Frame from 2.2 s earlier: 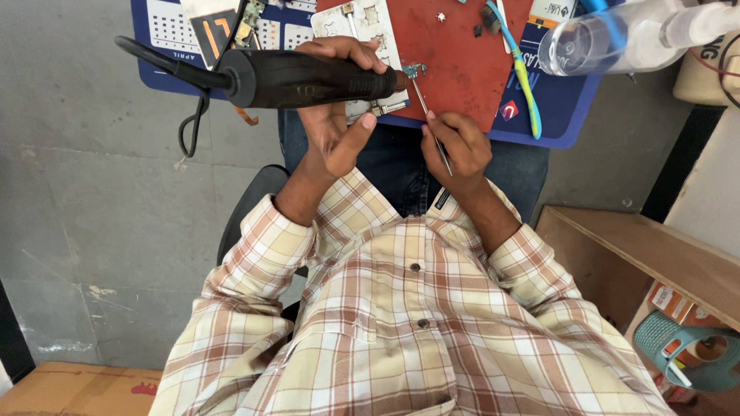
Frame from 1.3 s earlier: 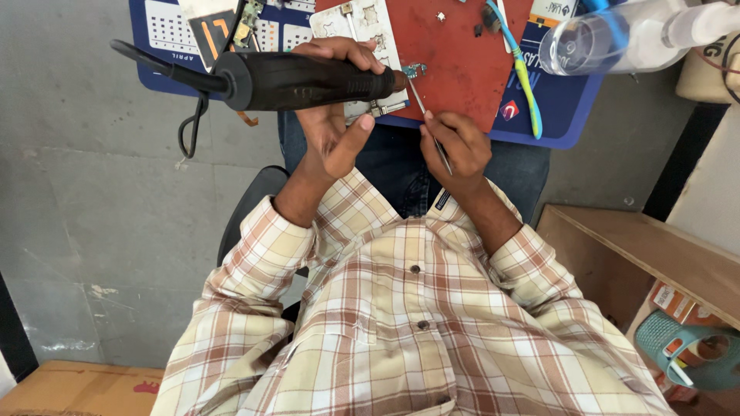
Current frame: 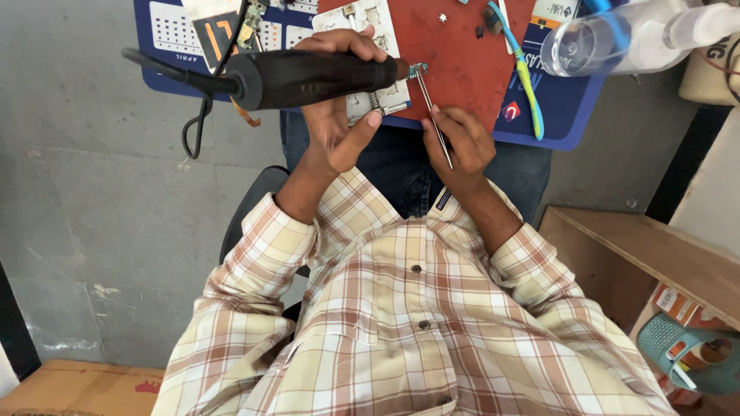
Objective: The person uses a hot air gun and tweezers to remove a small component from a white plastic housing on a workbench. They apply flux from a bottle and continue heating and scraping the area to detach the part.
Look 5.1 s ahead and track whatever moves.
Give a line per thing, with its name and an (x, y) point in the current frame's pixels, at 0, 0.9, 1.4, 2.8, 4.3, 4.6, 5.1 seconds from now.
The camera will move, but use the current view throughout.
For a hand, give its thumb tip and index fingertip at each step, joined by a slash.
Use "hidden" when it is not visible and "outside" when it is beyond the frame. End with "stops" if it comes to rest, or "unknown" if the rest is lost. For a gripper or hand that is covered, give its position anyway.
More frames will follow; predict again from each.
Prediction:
right hand: (426, 119)/(436, 111) (433, 115)/(440, 105) (430, 117)/(437, 108) (430, 116)/(438, 107) (431, 115)/(439, 104) (435, 113)/(440, 104) (441, 109)/(444, 101)

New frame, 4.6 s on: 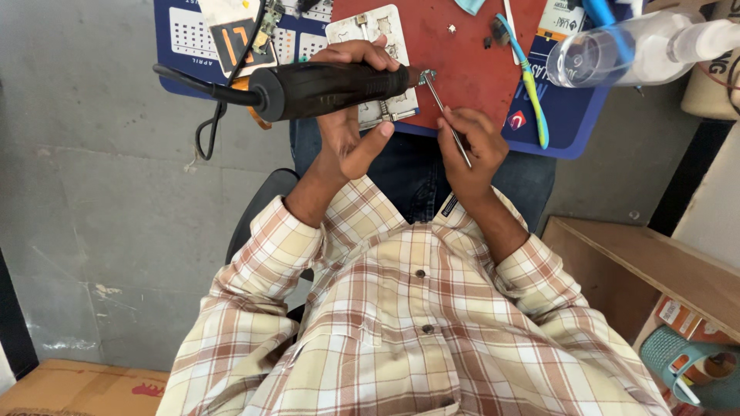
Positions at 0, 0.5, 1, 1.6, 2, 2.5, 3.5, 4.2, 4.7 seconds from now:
black hot air gun: (332, 88) (331, 90) (331, 88) (332, 87) (349, 88) stops
metal tweezers: (447, 121) (454, 121) (462, 118) (449, 123) stops
left hand: (393, 121)/(352, 59) (392, 122)/(352, 61) (392, 122)/(351, 60) (393, 121)/(352, 59) (409, 125)/(367, 57) stops
right hand: (441, 120)/(446, 112) (447, 117)/(450, 109) (455, 119)/(462, 109) (443, 127)/(454, 114) stops

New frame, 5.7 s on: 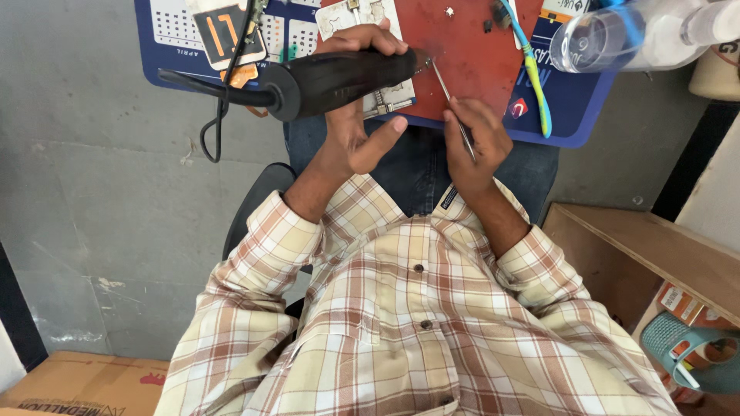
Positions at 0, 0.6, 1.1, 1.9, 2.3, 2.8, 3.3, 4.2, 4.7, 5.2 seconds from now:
left hand: (406, 118)/(361, 46) (405, 117)/(362, 44) (407, 117)/(362, 44) (404, 116)/(360, 46) (405, 117)/(359, 44) (405, 116)/(356, 45) (400, 114)/(352, 44) (391, 112)/(347, 48) stops

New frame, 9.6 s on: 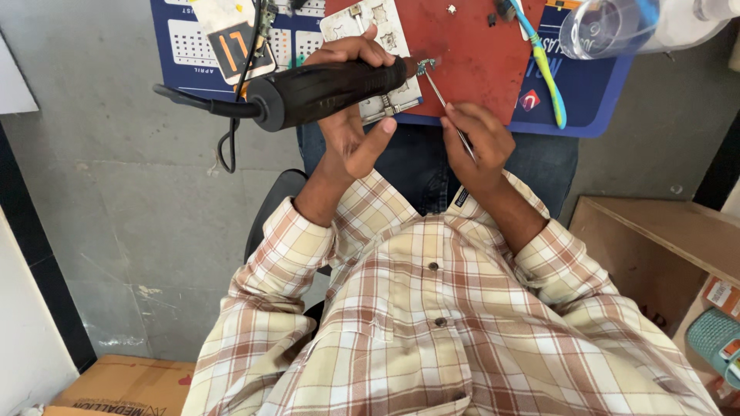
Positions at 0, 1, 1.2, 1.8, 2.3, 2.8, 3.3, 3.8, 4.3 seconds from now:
black hot air gun: (330, 89) (330, 89) (331, 88) (329, 88) (327, 89) (330, 88) (330, 89) (331, 89) (349, 84)
left hand: (391, 117)/(344, 55) (392, 118)/(348, 57) (393, 119)/(347, 57) (393, 118)/(344, 53) (390, 120)/(343, 56) (391, 119)/(345, 54) (393, 118)/(346, 56) (394, 119)/(347, 57) (413, 125)/(366, 53)

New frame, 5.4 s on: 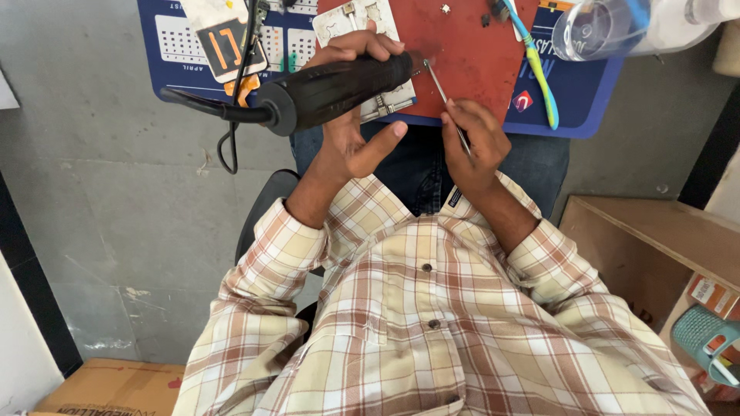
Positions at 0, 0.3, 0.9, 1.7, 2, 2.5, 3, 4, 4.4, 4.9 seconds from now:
black hot air gun: (339, 89) (338, 89) (338, 90) (336, 89) (336, 89) (332, 89) (308, 117) (320, 112) (308, 112) (313, 114)
metal tweezers: (450, 111) (450, 111) (450, 111) (447, 111) (445, 112) (445, 113) (452, 132) (446, 135) (446, 139) (445, 130)
left hand: (404, 124)/(354, 58) (403, 124)/(353, 56) (405, 123)/(355, 58) (401, 124)/(351, 59) (403, 124)/(353, 59) (402, 126)/(351, 60) (395, 134)/(325, 54) (393, 137)/(338, 63) (388, 137)/(319, 61) (385, 139)/(317, 81)
right hand: (446, 113)/(451, 104) (446, 112)/(450, 104) (445, 113)/(450, 104) (444, 114)/(449, 104) (443, 115)/(447, 106) (443, 116)/(448, 109) (450, 140)/(456, 130) (444, 148)/(449, 136) (444, 145)/(446, 132) (441, 141)/(449, 123)

